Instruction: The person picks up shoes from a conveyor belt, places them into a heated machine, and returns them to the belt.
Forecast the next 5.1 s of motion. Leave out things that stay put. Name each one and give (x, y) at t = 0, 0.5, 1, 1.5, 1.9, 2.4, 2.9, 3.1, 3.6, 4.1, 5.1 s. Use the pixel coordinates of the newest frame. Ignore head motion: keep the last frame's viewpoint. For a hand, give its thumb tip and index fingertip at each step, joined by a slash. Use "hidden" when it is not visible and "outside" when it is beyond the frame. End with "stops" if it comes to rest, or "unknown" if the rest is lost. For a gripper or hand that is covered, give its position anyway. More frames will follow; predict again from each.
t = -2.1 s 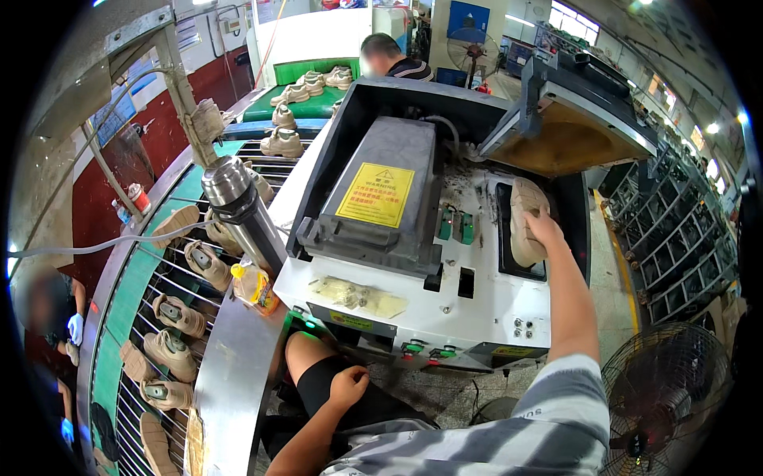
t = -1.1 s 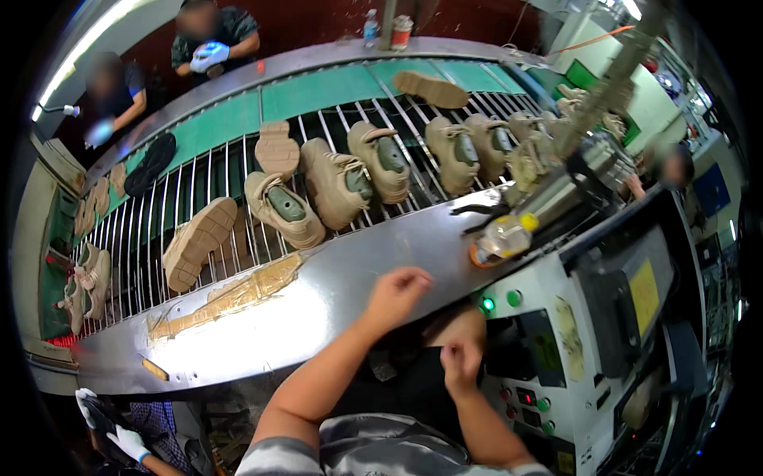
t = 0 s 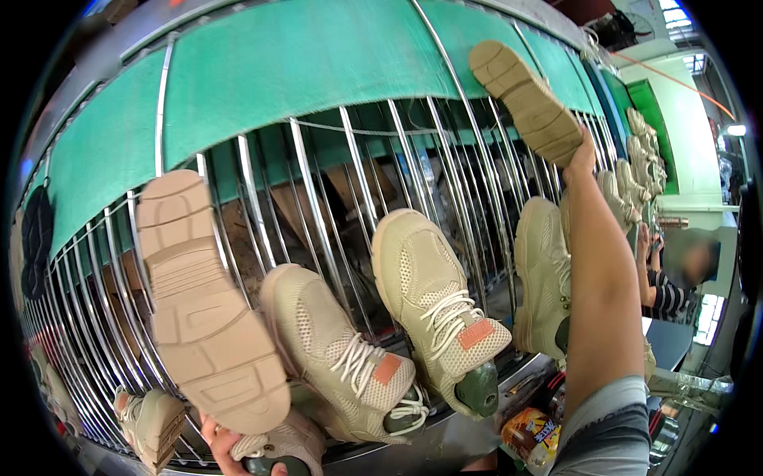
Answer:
beige sneaker: (526, 104) (567, 178) outside outside (411, 471) (394, 475) outside outside outside outside (607, 426)
beige sneaker: hidden hidden hidden outside (607, 439) (616, 457) outside outside outside (186, 446) (205, 419)
left hand: (274, 454)/(228, 424) outside/(250, 465) outside/(349, 475) outside outside outside/(352, 474) outside outside outside (207, 433)/(166, 427) (474, 467)/(475, 454)
right hand: (583, 126)/(573, 128) (618, 82)/(633, 106) unknown

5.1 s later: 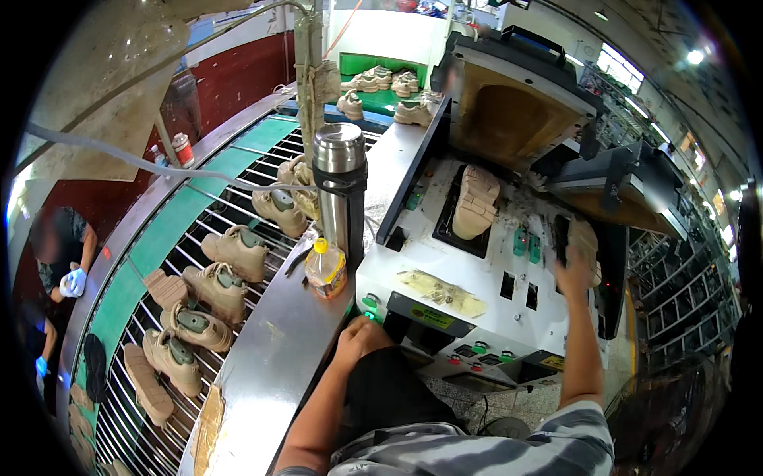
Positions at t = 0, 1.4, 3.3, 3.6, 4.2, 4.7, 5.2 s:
beige sneaker: (582, 250) outside (161, 407) stops
beige sneaker: (147, 383) (147, 383) (586, 256) (582, 256) (583, 262) (583, 262) hidden
left hand: (367, 330)/(369, 324) outside (244, 400)/(242, 397) (253, 397)/(251, 396) (476, 392)/(477, 388) (404, 374)/(404, 371) (246, 407)/(247, 406)
right hand: (556, 261)/(572, 246) (182, 411)/(179, 383) (588, 262)/(596, 247) (579, 268)/(588, 251) (596, 383)/(589, 388) (471, 408)/(473, 411) (429, 317)/(429, 314)

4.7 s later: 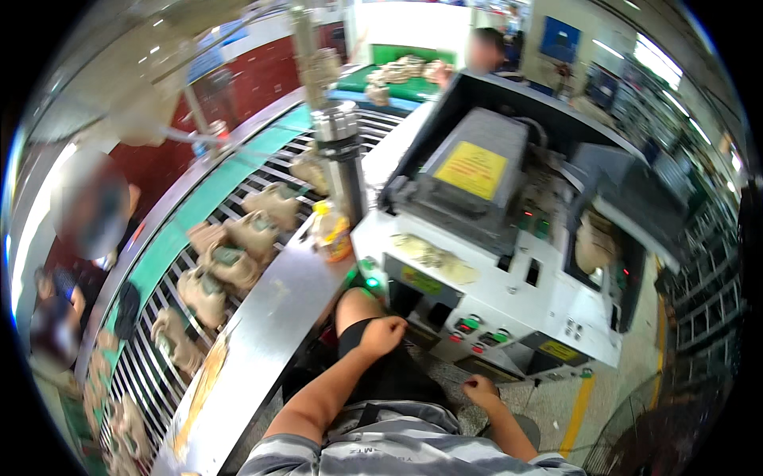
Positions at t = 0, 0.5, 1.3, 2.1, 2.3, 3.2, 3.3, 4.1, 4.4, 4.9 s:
beige sneaker: hidden hidden hidden hidden hidden hidden hidden (485, 164) (494, 187) (169, 387)
left hand: (402, 327)/(403, 325) (254, 344)/(256, 344) (256, 348)/(258, 347) (254, 350)/(256, 350) (254, 351)/(255, 351) (253, 352)/(255, 352) (254, 352)/(256, 351) (254, 351)/(255, 351) (290, 345)/(291, 337) (176, 425)/(178, 403)
right hand: (470, 380)/(471, 385) (427, 267)/(426, 264) (424, 267)/(425, 266) (423, 263)/(425, 262) (422, 264)/(424, 262) (421, 267)/(422, 267) (422, 267)/(423, 266) (472, 169)/(511, 167) (469, 203)/(499, 197) (233, 282)/(227, 269)

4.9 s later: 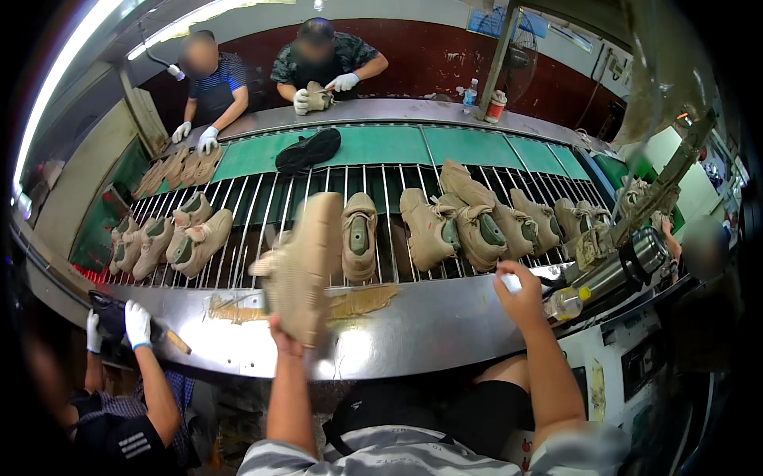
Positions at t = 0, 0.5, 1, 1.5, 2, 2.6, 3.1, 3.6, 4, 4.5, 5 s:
beige sneaker: (298, 269) (302, 235) (309, 232) (310, 232) (315, 239) stops
beige sneaker: (466, 187) (457, 181) (454, 181) (467, 156) (474, 285) (563, 409) (617, 409) (647, 371) (645, 363) stops
left hand: (275, 313)/(295, 292) (302, 264)/(280, 255) (309, 265)/(288, 252) (311, 266)/(290, 247) (394, 271)/(420, 251) (500, 423)/(516, 438) (446, 366)/(447, 366) (409, 345)/(409, 345) (390, 346)/(389, 340) (509, 356)/(505, 346) (436, 356)/(439, 356)
right hand: (497, 281)/(503, 265) (481, 204)/(473, 186) (472, 204)/(471, 176) (494, 154)/(481, 129) (526, 276)/(522, 200) (556, 436)/(557, 390) (629, 415)/(636, 409) (655, 358)/(662, 367) (647, 349)/(649, 363) (609, 447)/(617, 443) (667, 452)/(674, 451)

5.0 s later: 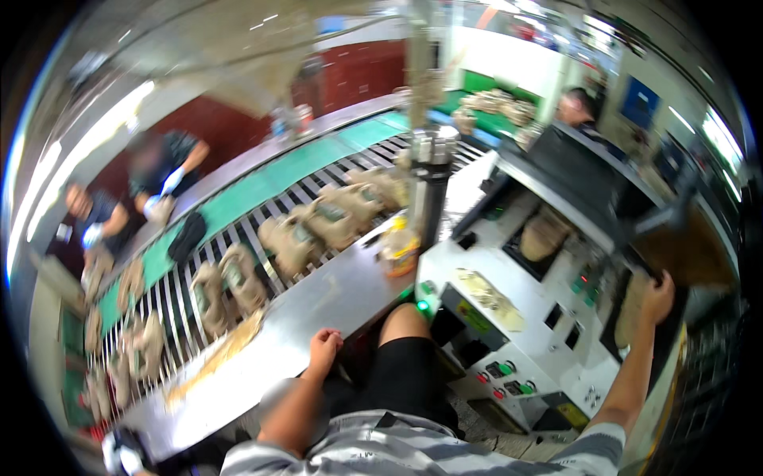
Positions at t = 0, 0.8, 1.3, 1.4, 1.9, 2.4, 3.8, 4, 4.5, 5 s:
beige sneaker: (633, 307) (606, 298) (194, 352) (180, 356) (181, 318) hidden (196, 313) stops
black sneaker: (186, 237) (186, 237) (186, 237) (186, 237) (186, 237) (185, 237) (537, 387) (615, 384) (625, 314) (629, 315)
left hand: (334, 336)/(338, 335) (366, 374)/(368, 358) (187, 392)/(187, 371) (178, 377)/(171, 372) (189, 333)/(176, 335) (187, 265)/(179, 242) (412, 399)/(405, 407) (410, 389)/(403, 398) (413, 382)/(410, 389) (496, 413)/(496, 410)
right hand: (651, 280)/(660, 273) (612, 299)/(621, 287) (327, 358)/(322, 342) (325, 351)/(319, 339) (317, 335)/(316, 332) (302, 342)/(301, 341) (550, 409)/(545, 372) (621, 391)/(642, 373) (632, 303)/(649, 297) (586, 453)/(580, 455)

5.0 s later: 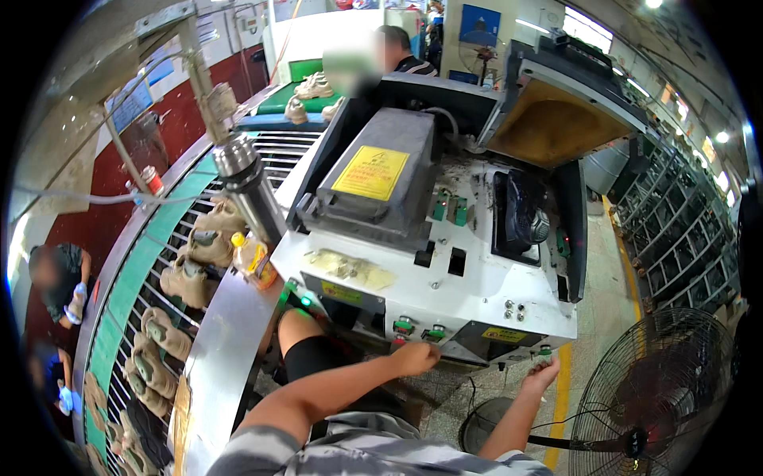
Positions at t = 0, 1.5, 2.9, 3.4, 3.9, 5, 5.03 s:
beige sneaker: hidden (381, 200) (391, 175) (385, 163) (375, 145) (143, 462) (143, 457)
black sneaker: (148, 431) (158, 445) (221, 376) (220, 373) (218, 372) (211, 382) (211, 382)
left hand: (431, 356)/(431, 354) (151, 434)/(130, 423) (198, 354)/(184, 350) (197, 349)/(182, 347) (196, 349)/(182, 347) outside outside
right hand: (554, 352)/(549, 357) (369, 380)/(369, 374) (367, 172)/(396, 166) (364, 173)/(398, 155) (359, 185)/(399, 166) (264, 299)/(264, 292) (264, 296)/(264, 290)

